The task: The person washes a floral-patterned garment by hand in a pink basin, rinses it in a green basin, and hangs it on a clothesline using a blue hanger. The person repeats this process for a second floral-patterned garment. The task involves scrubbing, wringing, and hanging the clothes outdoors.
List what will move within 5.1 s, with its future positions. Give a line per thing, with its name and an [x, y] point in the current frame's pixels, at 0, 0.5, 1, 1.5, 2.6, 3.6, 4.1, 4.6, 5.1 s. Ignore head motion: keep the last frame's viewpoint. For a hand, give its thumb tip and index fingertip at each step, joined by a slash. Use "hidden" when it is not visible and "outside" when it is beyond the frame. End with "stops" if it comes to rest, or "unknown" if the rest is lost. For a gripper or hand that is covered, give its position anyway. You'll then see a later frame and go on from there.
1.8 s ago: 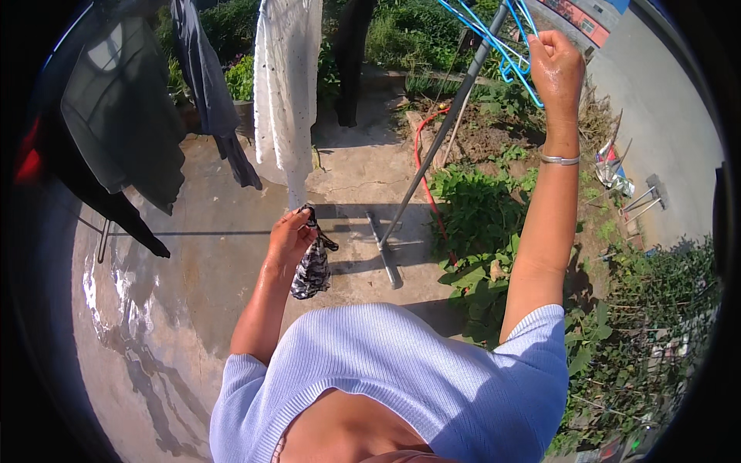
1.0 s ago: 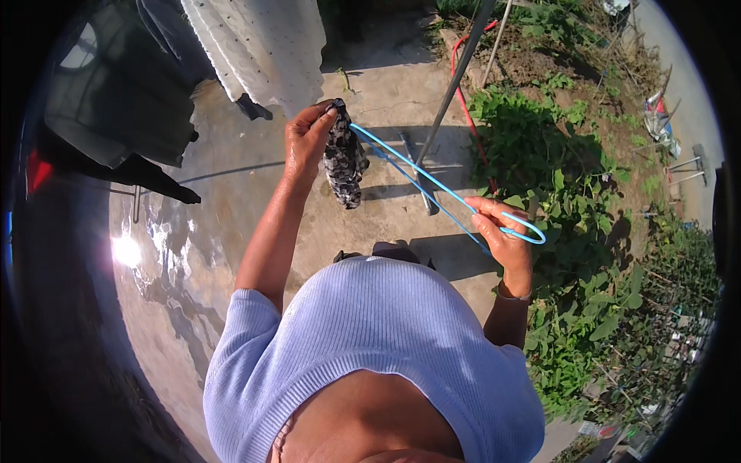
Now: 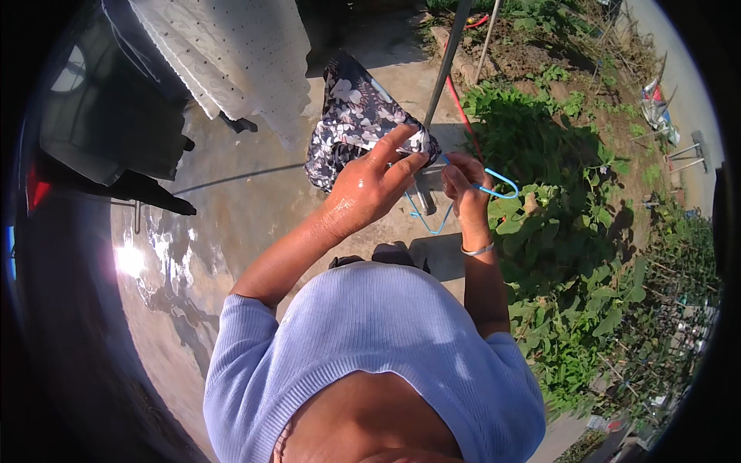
blue plastic hanger: [426, 164] [431, 155] [463, 118] [420, 107] [368, 144] [376, 150] [349, 162] [324, 148] [306, 148]
navy garment with white and pink flowers: [353, 122] [366, 105] [409, 158] [415, 153] [396, 176] [386, 175] [362, 180] [350, 181] [389, 163]
left hand: [404, 182]/[424, 155] [427, 136]/[424, 127] [421, 98]/[428, 86] [365, 113]/[375, 95] [325, 153]/[331, 140] [316, 163]/[324, 151] [285, 173]/[290, 167] [284, 175]/[290, 160] [268, 174]/[268, 157]
right hand: [446, 167]/[445, 157] [450, 151]/[450, 150] [466, 177]/[483, 176] [454, 133]/[462, 136] [489, 138]/[489, 131] [481, 120]/[480, 116] [454, 110]/[454, 110] [420, 103]/[420, 104] [458, 101]/[455, 86]

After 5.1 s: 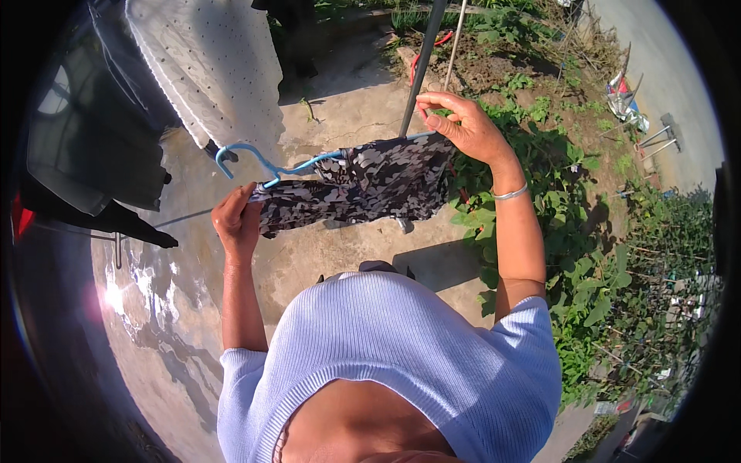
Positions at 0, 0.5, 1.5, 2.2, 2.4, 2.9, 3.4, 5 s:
blue plastic hanger: [286, 177] [270, 175] [335, 94] [419, 85] [423, 37] hidden hidden hidden
navy garment with white and pink flowers: [365, 185] [343, 193] [345, 170] [394, 164] [411, 151] [495, 39] outside [423, 143]
left hand: [252, 205]/[251, 189] [231, 196]/[232, 181] [223, 159]/[216, 152] [287, 124]/[286, 125] [268, 90]/[269, 83] [290, 175]/[291, 178] [255, 253]/[257, 256] [462, 339]/[460, 336]
right hand: [425, 120]/[420, 107] [434, 135]/[439, 138] [501, 107]/[515, 108] [534, 137]/[545, 143] [574, 140]/[578, 156] unknown

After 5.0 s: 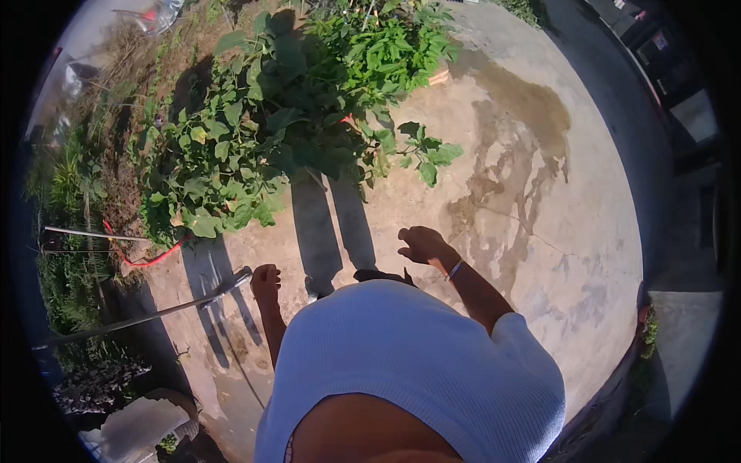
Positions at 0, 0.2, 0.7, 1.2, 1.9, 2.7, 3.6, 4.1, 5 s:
left hand: [275, 269]/[275, 270] [347, 222]/[346, 209] [450, 128]/[447, 122] [498, 61]/[497, 58] outside outside outside outside outside
right hand: [404, 253]/[406, 239] [475, 235]/[479, 229] [538, 203]/[535, 205] [538, 173]/[535, 175] [539, 92]/[540, 93] outside outside outside outside

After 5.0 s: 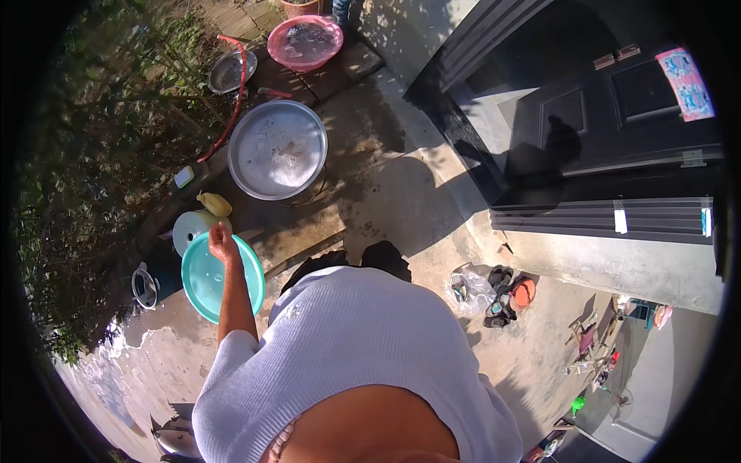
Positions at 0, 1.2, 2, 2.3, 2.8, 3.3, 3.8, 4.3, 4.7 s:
navy garment with white daisy pattern: [299, 35] [299, 35] [297, 38] [297, 33] [298, 42] [299, 44] [300, 39] [298, 44] [306, 52]
left hand: [220, 222]/[223, 226] [288, 35]/[287, 37] [296, 51]/[304, 53] [290, 53]/[298, 51] [296, 49]/[293, 55] [292, 51]/[299, 53] [292, 46]/[297, 46] [295, 64]/[291, 65] [288, 70]/[286, 70]
right hand: [424, 300]/[424, 304] [354, 34]/[355, 37] [302, 48]/[303, 50] [296, 41]/[298, 42] [313, 41]/[319, 40] [297, 47]/[297, 49] [302, 38]/[302, 38] [305, 40]/[307, 35] [313, 54]/[314, 53]

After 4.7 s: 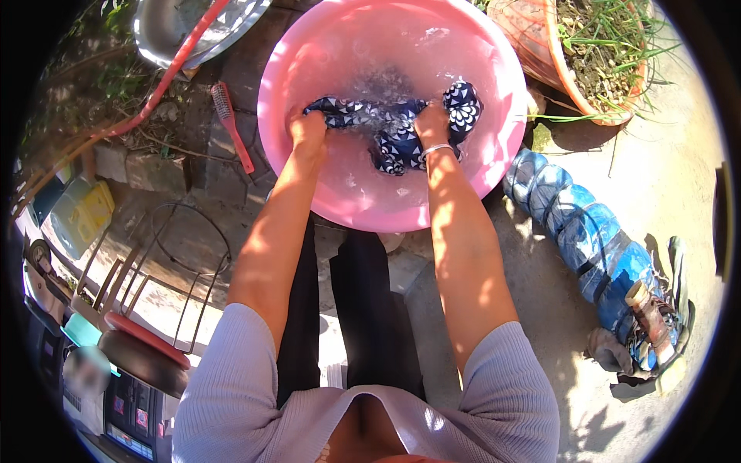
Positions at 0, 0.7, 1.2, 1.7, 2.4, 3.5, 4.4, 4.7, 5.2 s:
navy garment with white daisy pattern: [396, 125] [400, 130] [410, 135] [412, 186] hidden outside hidden hidden hidden
left hand: [316, 112]/[319, 99] [309, 129]/[301, 98] [361, 93]/[350, 85] [272, 110]/[272, 99] unknown
right hand: [421, 114]/[426, 110] [504, 122]/[504, 124] [430, 121]/[448, 113] [478, 178]/[491, 163] unknown

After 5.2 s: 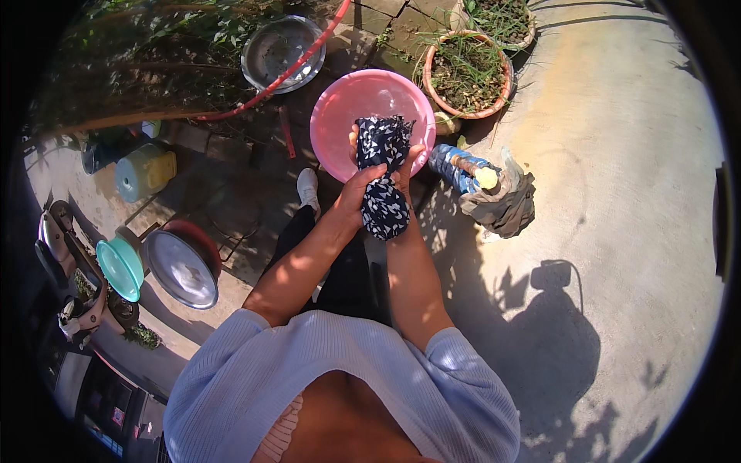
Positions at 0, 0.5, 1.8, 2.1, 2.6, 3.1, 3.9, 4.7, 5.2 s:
navy garment with white daisy pattern: [383, 171] [390, 156] [411, 196] [390, 187] [234, 299] [172, 372] [110, 296] [126, 258] [118, 263]
left hand: [384, 169]/[397, 165] [384, 193]/[371, 173] [435, 201]/[426, 184] [418, 199]/[413, 184] [204, 318]/[205, 301] [163, 374]/[164, 372] [101, 314]/[102, 311] [123, 266]/[126, 264] [125, 252]/[128, 250]
right hand: [423, 142]/[372, 133] [381, 146]/[387, 143] [472, 155]/[454, 155] [450, 144]/[427, 146] [222, 261]/[215, 255] [164, 371]/[159, 361] [109, 271]/[107, 263] [138, 261]/[129, 245] [116, 285]/[113, 282]

